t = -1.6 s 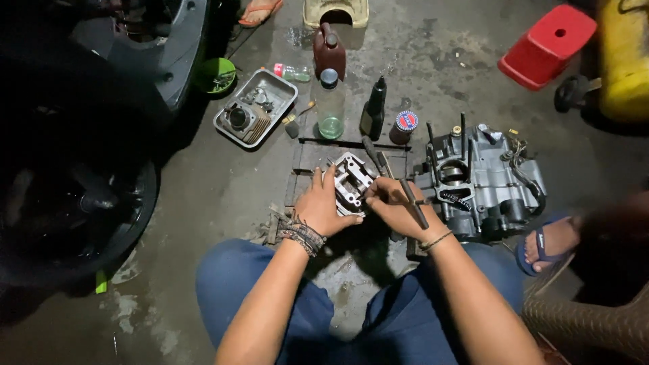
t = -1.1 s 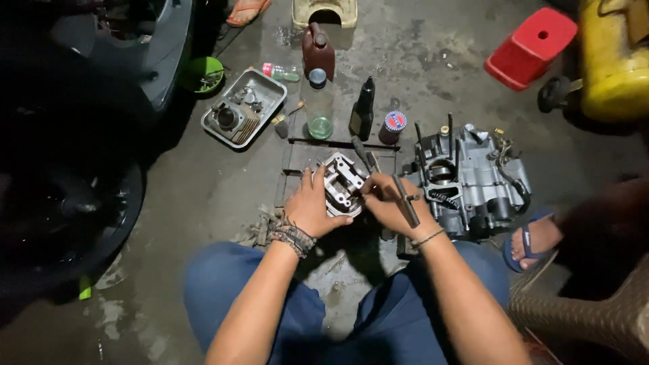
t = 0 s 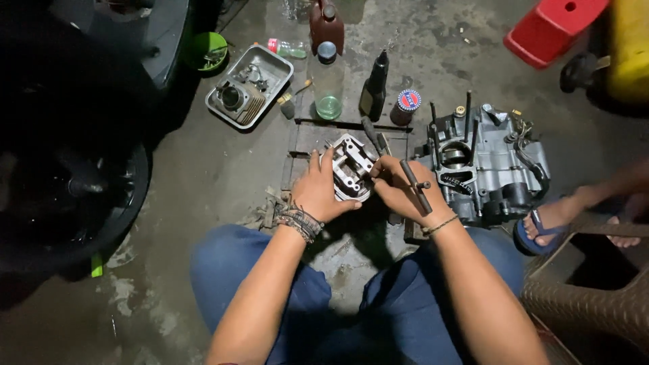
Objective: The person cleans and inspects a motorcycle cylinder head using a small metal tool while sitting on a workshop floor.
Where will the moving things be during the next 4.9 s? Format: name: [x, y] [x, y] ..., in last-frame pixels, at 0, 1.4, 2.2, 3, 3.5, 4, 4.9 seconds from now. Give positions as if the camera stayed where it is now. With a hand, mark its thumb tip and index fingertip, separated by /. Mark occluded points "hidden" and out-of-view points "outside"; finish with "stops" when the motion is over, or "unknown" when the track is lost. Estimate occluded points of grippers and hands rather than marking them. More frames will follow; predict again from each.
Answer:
right hand: [381, 178]/[374, 179] [379, 176]/[372, 179] [372, 182]/[368, 180] [364, 182]/[362, 182] [364, 182]/[362, 183] [380, 184]/[374, 187] [378, 182]/[374, 185]

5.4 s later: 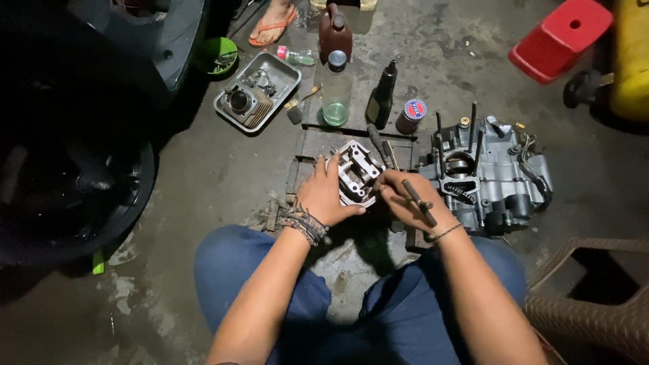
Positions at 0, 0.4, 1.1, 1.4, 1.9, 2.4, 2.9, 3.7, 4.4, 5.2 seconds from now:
metal T-handle wrench: [416, 202] [406, 212] [407, 200] [409, 197] [415, 194] [417, 192] stops
right hand: [387, 186]/[383, 192] [371, 196]/[372, 202] [371, 188]/[370, 194] [373, 191]/[370, 193] [385, 188]/[393, 203] [376, 188]/[382, 201] [380, 188]/[386, 202] [386, 187]/[392, 201] [385, 190]/[393, 204] [387, 186]/[393, 207]

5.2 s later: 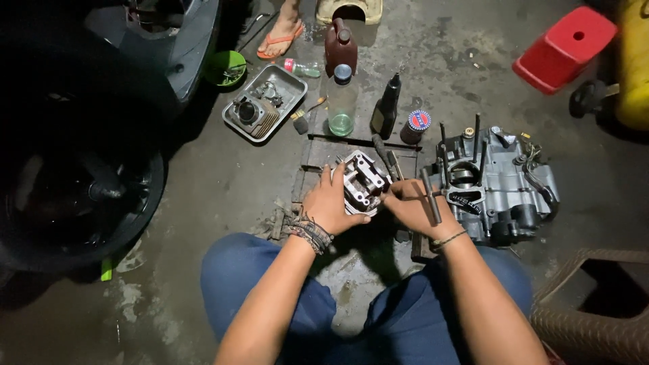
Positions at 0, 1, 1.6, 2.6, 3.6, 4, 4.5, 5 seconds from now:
right hand: [395, 195]/[401, 215] [392, 192]/[403, 209] [393, 192]/[406, 209] [397, 190]/[407, 207] [394, 188]/[399, 198] [391, 193]/[397, 203] [399, 187]/[412, 209] [392, 198]/[403, 214]

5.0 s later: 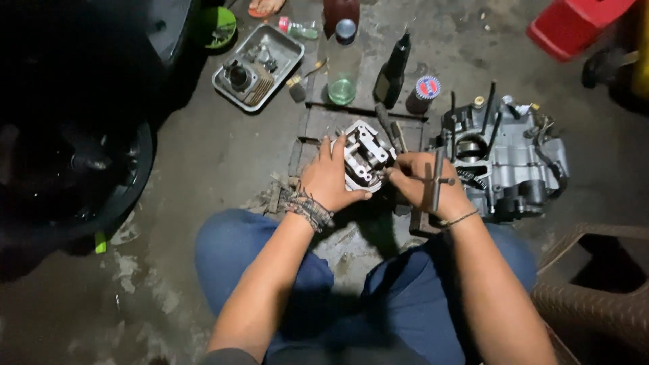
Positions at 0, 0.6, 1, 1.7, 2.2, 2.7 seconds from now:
metal T-handle wrench: [434, 180] [438, 182] [426, 190] [420, 186] [426, 182] [430, 179]
right hand: [395, 171]/[406, 189] [399, 172]/[407, 190] [389, 174]/[394, 186] [383, 178]/[395, 186] [387, 173]/[394, 187] [387, 173]/[395, 184]

